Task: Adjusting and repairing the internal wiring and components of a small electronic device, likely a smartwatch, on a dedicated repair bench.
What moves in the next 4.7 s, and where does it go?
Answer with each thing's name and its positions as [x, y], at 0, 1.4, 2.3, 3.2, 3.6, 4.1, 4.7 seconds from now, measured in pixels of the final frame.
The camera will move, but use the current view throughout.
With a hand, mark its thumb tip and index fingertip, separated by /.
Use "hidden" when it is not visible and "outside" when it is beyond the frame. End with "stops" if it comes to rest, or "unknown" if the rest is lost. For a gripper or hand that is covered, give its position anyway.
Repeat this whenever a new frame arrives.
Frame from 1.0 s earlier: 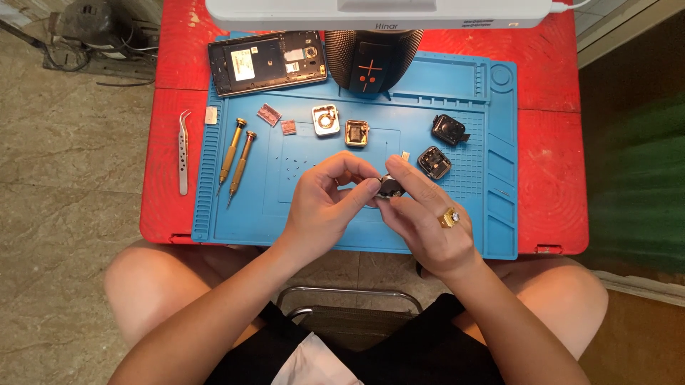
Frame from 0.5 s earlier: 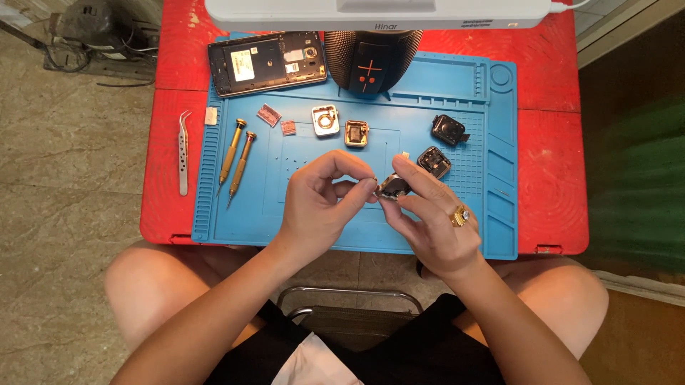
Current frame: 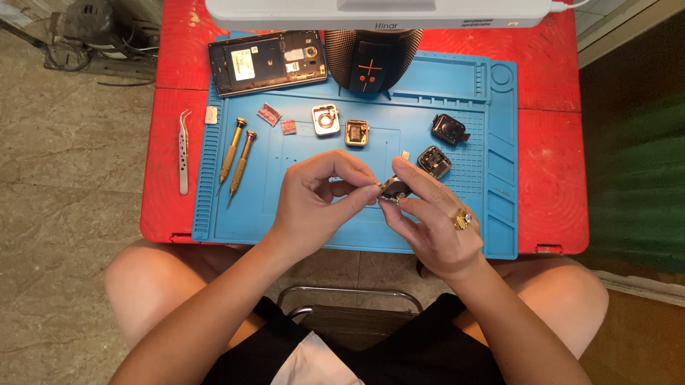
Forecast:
open metal smartwatch case: [393, 190] [389, 190] [392, 192] [384, 189] [376, 196] [374, 205] [413, 166]
left hand: [376, 188]/[371, 186] [380, 186]/[375, 176] [384, 189]/[384, 179] [371, 182]/[378, 174] [365, 183]/[377, 179] [369, 195]/[367, 191] [231, 151]/[223, 146]
right hand: [384, 189]/[399, 204] [381, 191]/[390, 207] [381, 191]/[391, 208] [379, 193]/[397, 198] [375, 213]/[381, 173] [369, 221]/[373, 194] [406, 174]/[413, 166]

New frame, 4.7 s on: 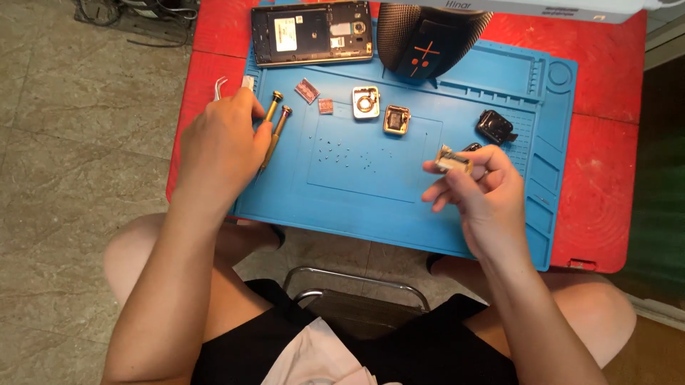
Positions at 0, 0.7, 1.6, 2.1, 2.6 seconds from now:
brass precision screwdriver with copper cap: [275, 138] [277, 134] [373, 115] [378, 119] [369, 117]
left hand: [264, 125]/[255, 119] [279, 120]/[268, 124] [380, 128]/[366, 66] [382, 131]/[373, 79] [380, 115]/[346, 72]
right hand: [446, 170]/[454, 163] [462, 159]/[471, 160] [456, 161]/[465, 162] [460, 165]/[473, 164] [437, 182]/[463, 171]

